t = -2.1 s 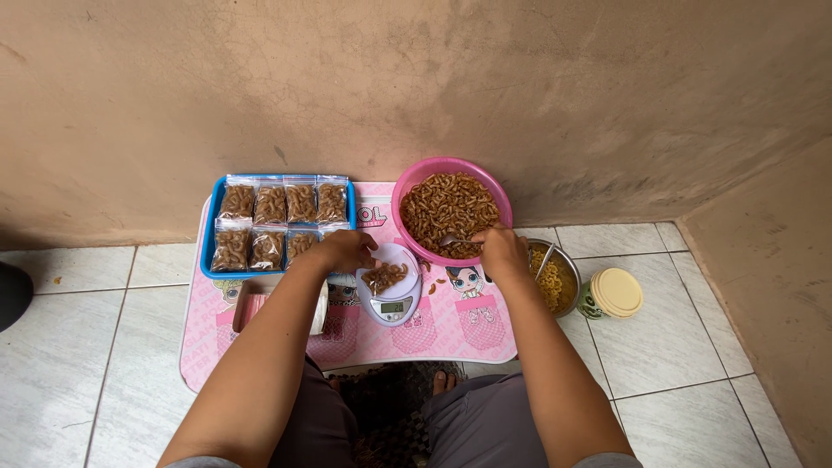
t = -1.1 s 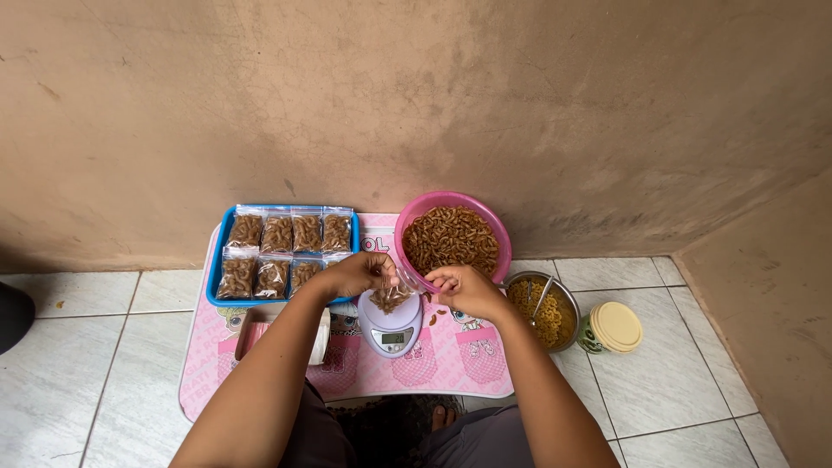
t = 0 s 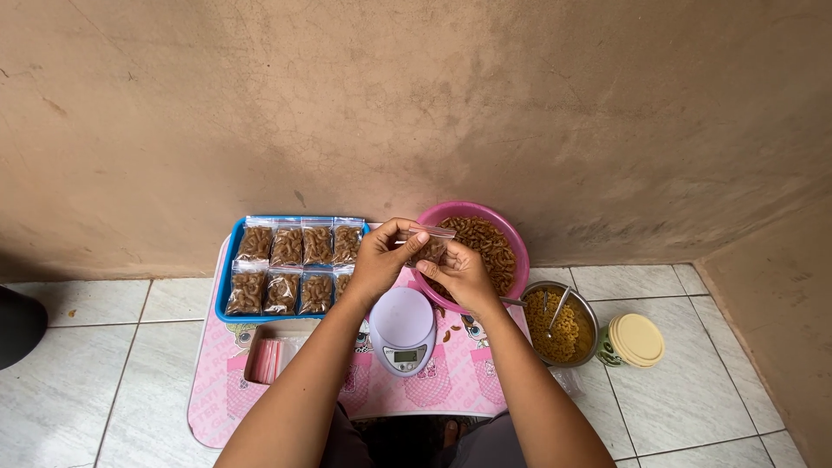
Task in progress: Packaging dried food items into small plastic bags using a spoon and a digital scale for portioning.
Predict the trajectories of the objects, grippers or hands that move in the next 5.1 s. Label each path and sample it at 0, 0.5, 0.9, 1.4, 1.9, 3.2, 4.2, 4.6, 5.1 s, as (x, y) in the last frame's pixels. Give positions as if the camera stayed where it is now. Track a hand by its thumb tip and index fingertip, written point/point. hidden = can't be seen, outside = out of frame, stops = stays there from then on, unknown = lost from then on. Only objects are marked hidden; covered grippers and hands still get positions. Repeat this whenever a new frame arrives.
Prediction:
small zip bag of brown snacks: (429, 247) (415, 259) (419, 267) (428, 265) (427, 262) (436, 257) (386, 257) (306, 260) (271, 282)
left hand: (427, 237)/(424, 231) (421, 243)/(417, 239) (424, 248)/(420, 244) (426, 251)/(422, 243) (430, 245)/(429, 246) (428, 237)/(434, 239) (383, 250)/(379, 233) (301, 267)/(299, 240) (248, 285)/(246, 261)
right hand: (421, 264)/(423, 242) (422, 251)/(422, 241) (429, 254)/(430, 246) (431, 253)/(432, 241) (438, 246)/(433, 239) (453, 237)/(443, 231) (391, 255)/(390, 246) (314, 270)/(317, 261) (299, 283)/(298, 262)

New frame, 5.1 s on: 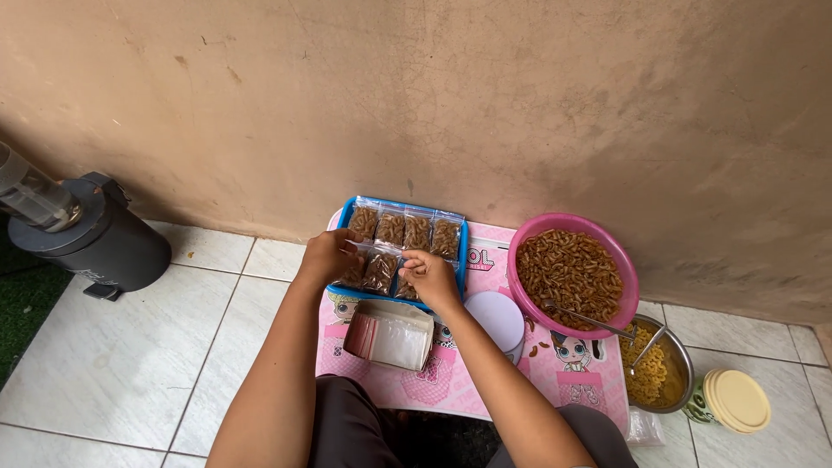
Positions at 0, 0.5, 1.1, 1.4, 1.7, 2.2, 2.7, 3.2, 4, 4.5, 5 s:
small zip bag of brown snacks: (380, 269) (379, 270) (394, 278) stops
small clear zip bag: hidden hidden (411, 344) (421, 316) (494, 288) (567, 273) (569, 270) (571, 268) (564, 283) (563, 277) (547, 261)
metal spoon: (589, 321) (589, 321) (589, 321) (589, 321) (589, 321) (589, 321) (589, 321) (589, 321) (577, 321) (570, 322) (580, 298)
left hand: (357, 267)/(358, 244) (353, 286)/(360, 265) (388, 252)/(386, 239) (426, 249)/(420, 250) (480, 284)/(480, 284) (563, 294)/(557, 284) (555, 274)/(556, 270) (559, 283)/(566, 274) (568, 310)/(579, 274) (562, 298)/(563, 268) (560, 280)/(549, 255)
right hand: (401, 275)/(403, 255) (387, 289)/(373, 280) (419, 339)/(421, 334) (440, 319)/(434, 320) (513, 300)/(507, 299) (569, 283)/(561, 283) (588, 275)/(588, 266) (576, 277)/(571, 264) (563, 291)/(565, 285) (587, 323)/(584, 313) (613, 313)/(602, 310)

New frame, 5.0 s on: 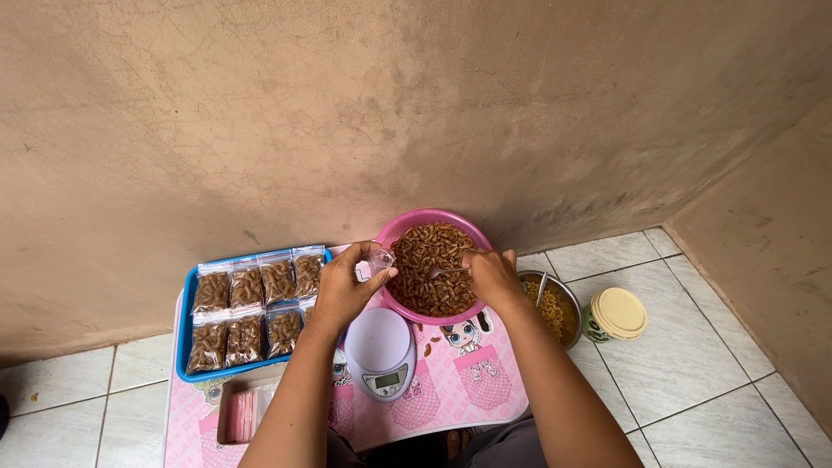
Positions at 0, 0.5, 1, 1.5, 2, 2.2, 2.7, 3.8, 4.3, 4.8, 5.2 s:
small clear zip bag: (376, 261) (365, 263) (380, 278) (398, 279) (399, 281) (399, 279) (394, 272) (393, 280) stops
metal spoon: (447, 272) (451, 278) (431, 281) (445, 270) (430, 272) (430, 269) (450, 262) (425, 271) (420, 262) (427, 291) (429, 280)
left hand: (393, 275)/(376, 254) (383, 270)/(367, 249) (391, 292)/(380, 271) (407, 299)/(397, 272) (408, 299)/(397, 271) (409, 298)/(397, 271) (405, 289)/(392, 265) (403, 302)/(393, 272) (402, 297)/(390, 270) stops
right hand: (476, 276)/(468, 276) (471, 280)/(462, 284) (461, 276)/(451, 287) (474, 272)/(469, 275) (460, 268)/(457, 273) (458, 265)/(457, 270) (475, 259)/(468, 263) (454, 267)/(448, 272) (450, 259)/(450, 266) (446, 285)/(440, 296) (460, 274)/(445, 281)

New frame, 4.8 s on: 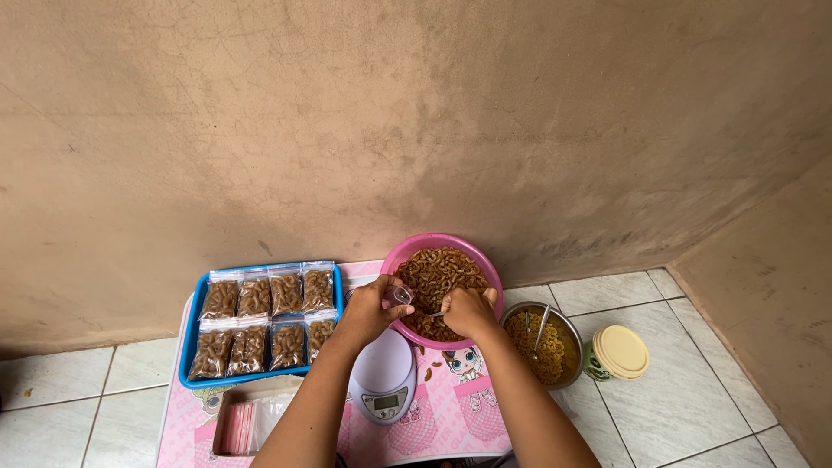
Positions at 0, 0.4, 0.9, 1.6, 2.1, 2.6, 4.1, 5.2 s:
metal spoon: (434, 315) (437, 304) (436, 294) (436, 284) (441, 315) (447, 294) (440, 307) (437, 300)
right hand: (453, 310)/(446, 321) (467, 300)/(452, 306) (469, 294)/(459, 296) (466, 285)/(460, 291) (462, 310)/(452, 321) (479, 296)/(467, 298) (463, 303)/(452, 309) (465, 299)/(458, 307)

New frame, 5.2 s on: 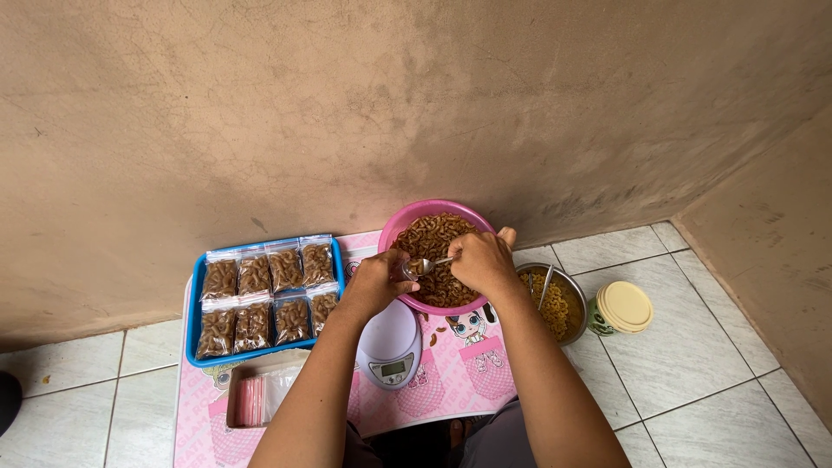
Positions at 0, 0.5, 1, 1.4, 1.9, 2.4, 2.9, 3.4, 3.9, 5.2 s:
small clear zip bag: (408, 270) (402, 265) (385, 254) (402, 261) (412, 269) (408, 265) (388, 266) (369, 304) (400, 281) (391, 273)
metal spoon: (435, 263) (441, 245) (438, 278) (448, 263) (440, 262) (434, 254) (458, 251) (452, 274) (445, 280) (417, 262)
left hand: (412, 292)/(404, 262) (411, 282)/(400, 257) (397, 252)/(384, 233) (408, 281)/(400, 252) (415, 290)/(407, 260) (415, 286)/(405, 258) (391, 257)/(387, 237) (387, 309)/(382, 287) (408, 298)/(397, 273) (405, 290)/(394, 258)
right hand: (464, 261)/(457, 269) (473, 245)/(464, 247) (458, 271)/(447, 280) (477, 259)/(464, 266) (472, 260)/(463, 267) (467, 253)/(457, 257) (489, 253)/(480, 255) (473, 274)/(469, 280) (472, 274)/(458, 281) (451, 266)/(442, 260)

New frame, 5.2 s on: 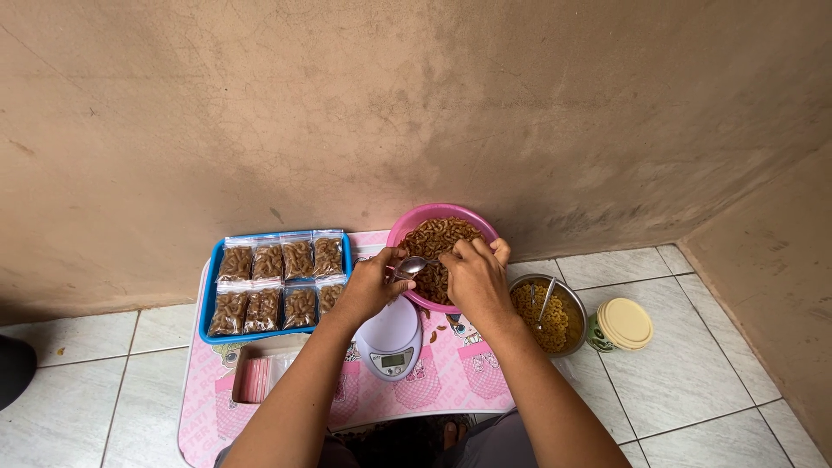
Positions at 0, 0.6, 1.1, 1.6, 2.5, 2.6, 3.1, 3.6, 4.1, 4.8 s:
small clear zip bag: (397, 272) (382, 312) (403, 316) (381, 321) (381, 321) (381, 321) (383, 322) (399, 319) (377, 284) (405, 261)
metal spoon: (422, 263) (446, 265) (463, 269) (468, 265) (461, 268) (460, 270) (459, 269) (460, 270) (430, 270) (428, 249)
left hand: (409, 288)/(401, 258) (390, 319)/(394, 302) (405, 325)/(397, 292) (360, 281)/(347, 266) (341, 275)/(327, 265) (343, 277)/(328, 267) (390, 322)/(379, 298) (403, 323)/(390, 301) (393, 292)/(379, 273) (418, 274)/(407, 253)
right hand: (455, 269)/(446, 263) (477, 267)/(467, 265) (491, 273)/(482, 270) (499, 271)/(489, 269) (489, 272)/(479, 269) (488, 273)/(478, 271) (488, 273)/(479, 272) (487, 274)/(480, 271) (461, 270)/(449, 267) (465, 250)/(445, 249)

